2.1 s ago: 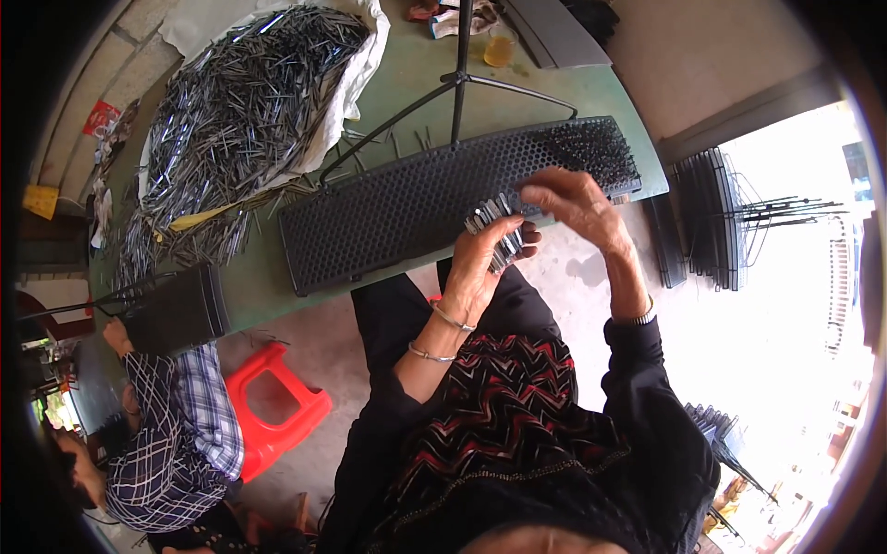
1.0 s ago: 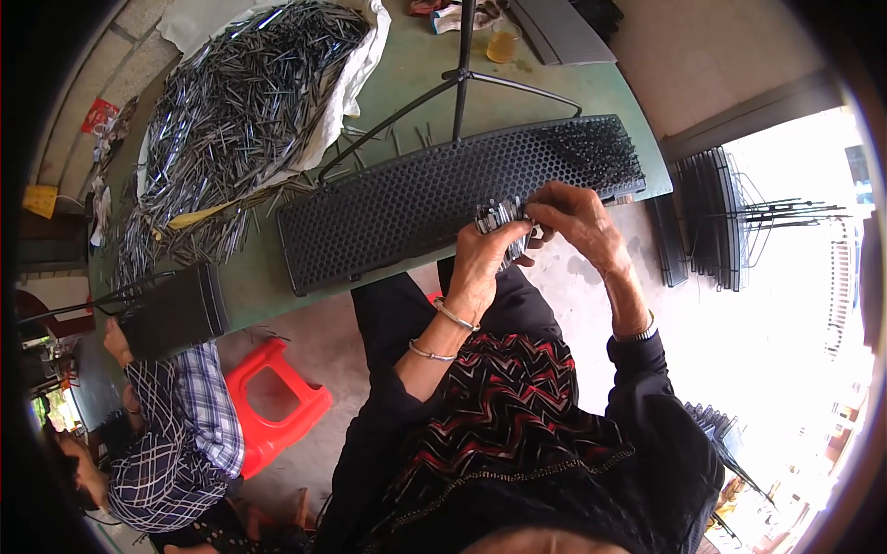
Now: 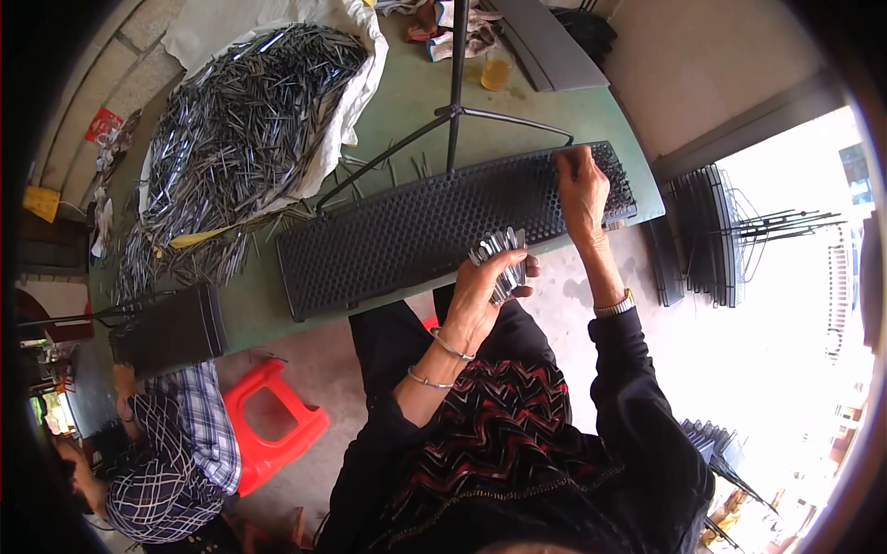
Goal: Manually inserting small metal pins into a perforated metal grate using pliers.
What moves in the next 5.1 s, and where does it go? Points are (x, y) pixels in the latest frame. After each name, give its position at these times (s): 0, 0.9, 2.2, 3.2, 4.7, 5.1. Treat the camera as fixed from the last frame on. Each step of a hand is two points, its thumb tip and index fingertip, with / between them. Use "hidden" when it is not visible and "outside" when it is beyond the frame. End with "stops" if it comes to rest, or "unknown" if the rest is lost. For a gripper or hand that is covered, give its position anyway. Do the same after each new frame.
right hand: (560, 155)/(567, 155) (528, 242)/(529, 244) (550, 157)/(552, 156) (529, 241)/(527, 241) (560, 160)/(563, 159) (550, 166)/(553, 159)

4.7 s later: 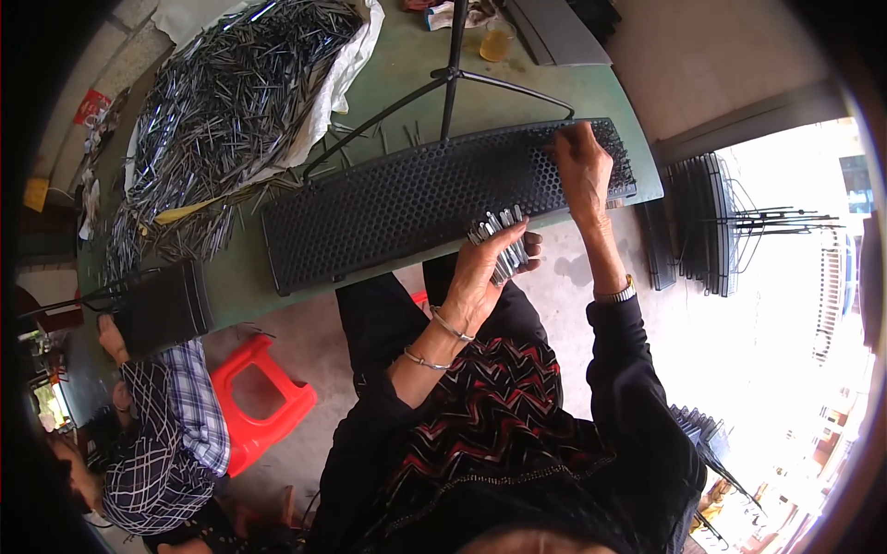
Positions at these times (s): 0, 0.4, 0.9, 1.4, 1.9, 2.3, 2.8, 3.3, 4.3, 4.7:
right hand: (560, 135)/(562, 133) (548, 140)/(552, 132) (530, 220)/(527, 218) (532, 219)/(529, 217) (579, 154)/(578, 153) (561, 151)/(565, 147) (534, 212)/(532, 210) (533, 224)/(532, 224) (593, 168)/(589, 167) (585, 153)/(584, 151)

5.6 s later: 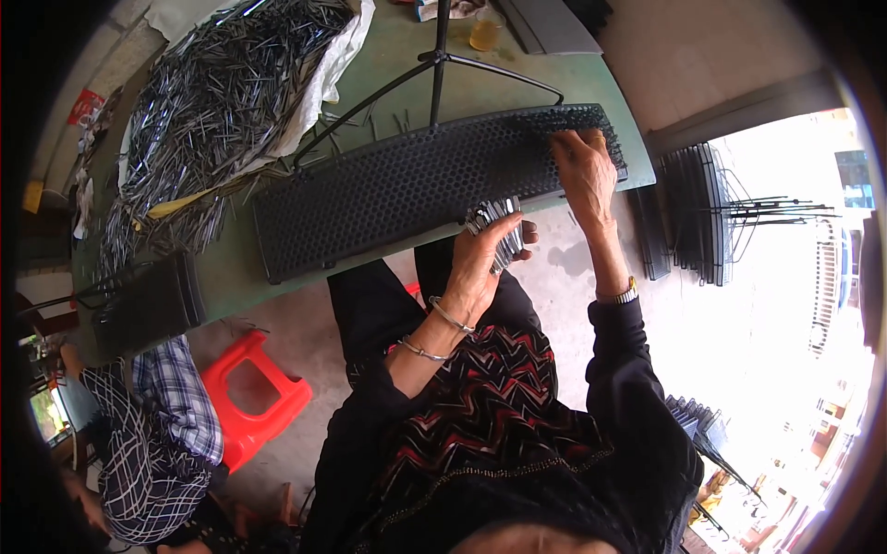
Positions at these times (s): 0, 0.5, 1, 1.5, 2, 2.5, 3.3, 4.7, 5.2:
bundle of metal pins: (499, 230) (503, 230) (504, 230) (499, 230) (506, 236) (507, 235) (510, 236) stops
left hand: (515, 217)/(517, 212) (522, 221)/(525, 215) (527, 223)/(530, 216) (518, 217)/(524, 213) (521, 221)/(529, 219) (522, 220)/(528, 218) (528, 221)/(530, 220) (542, 232)/(544, 228) (532, 223)/(539, 220)
right hand: (555, 144)/(557, 136) (531, 212)/(529, 210) (539, 210)/(535, 210) (580, 170)/(575, 172) (586, 150)/(587, 147) (579, 154)/(581, 149) (572, 158)/(576, 152) (551, 220)/(549, 223) (604, 167)/(601, 164)

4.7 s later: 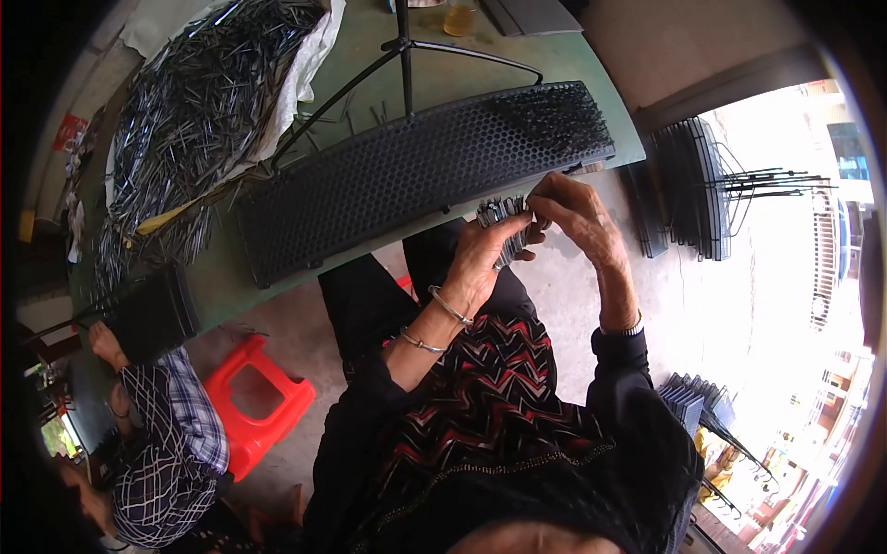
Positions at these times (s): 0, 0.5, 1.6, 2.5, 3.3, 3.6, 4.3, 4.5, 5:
bundle of metal pins: (506, 226) (502, 225) (498, 226) (487, 211) (479, 213) (478, 210) (469, 206) stops
left hand: (529, 216)/(531, 211) (518, 207)/(526, 204) (517, 211)/(523, 204) (504, 201)/(512, 199) (491, 193)/(502, 190) (494, 195)/(498, 192) stops
right hand: (537, 203)/(536, 206) (591, 145)/(587, 143) (527, 203)/(523, 195) (517, 190)/(511, 182) (523, 95)/(524, 92) (508, 95)/(509, 92) (497, 154)/(495, 143) (499, 179)/(501, 180) (502, 176)/(500, 176)

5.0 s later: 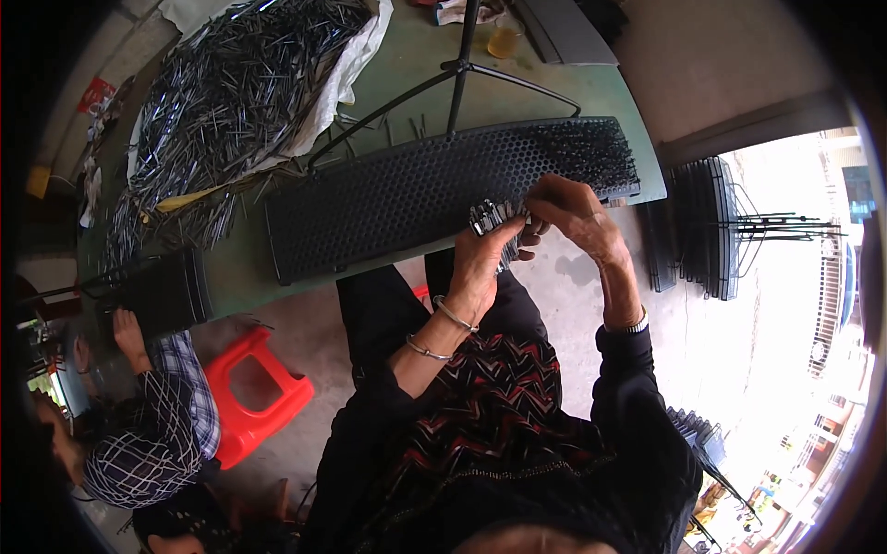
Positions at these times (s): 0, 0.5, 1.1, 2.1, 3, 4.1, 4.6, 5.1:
bundle of metal pins: (498, 229) (493, 228) (507, 236) (504, 237) (498, 234) (506, 235) stops
left hand: (521, 218)/(526, 213) (518, 215)/(522, 212) (526, 222)/(527, 221) (525, 225)/(526, 224) (519, 222)/(525, 218) (527, 221)/(529, 222) (531, 226)/(533, 222) (538, 231)/(540, 228)
right hand: (534, 205)/(531, 203) (549, 192)/(546, 191) (565, 133)/(566, 132) (547, 132)/(550, 123) (544, 169)/(545, 153) (557, 148)/(560, 141) (543, 217)/(540, 218) (542, 218)/(538, 217)

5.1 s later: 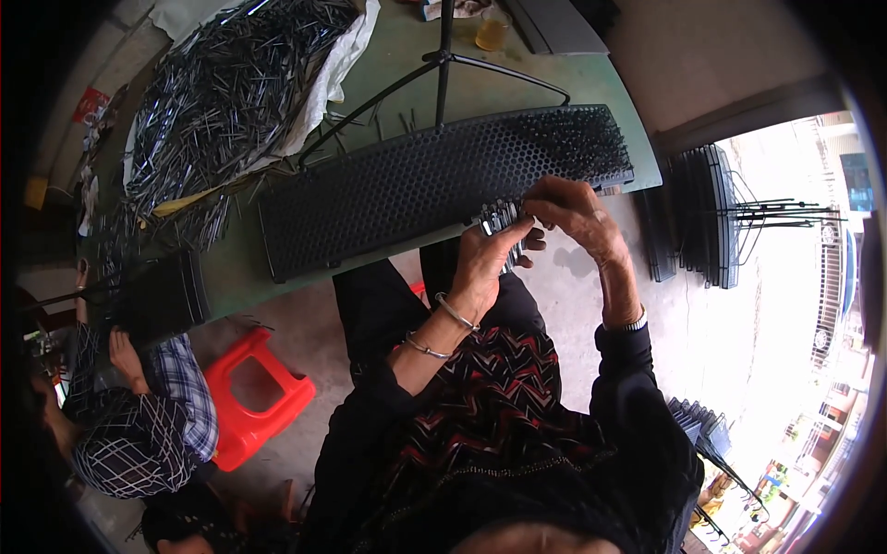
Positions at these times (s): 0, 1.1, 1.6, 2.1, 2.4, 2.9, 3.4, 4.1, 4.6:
right hand: (533, 206)/(530, 207) (531, 210)/(528, 208) (580, 161)/(577, 160) (570, 140)/(572, 135) (566, 144)/(567, 138) (558, 149)/(560, 136) (538, 207)/(536, 206) (551, 199)/(548, 200) (585, 161)/(586, 157)

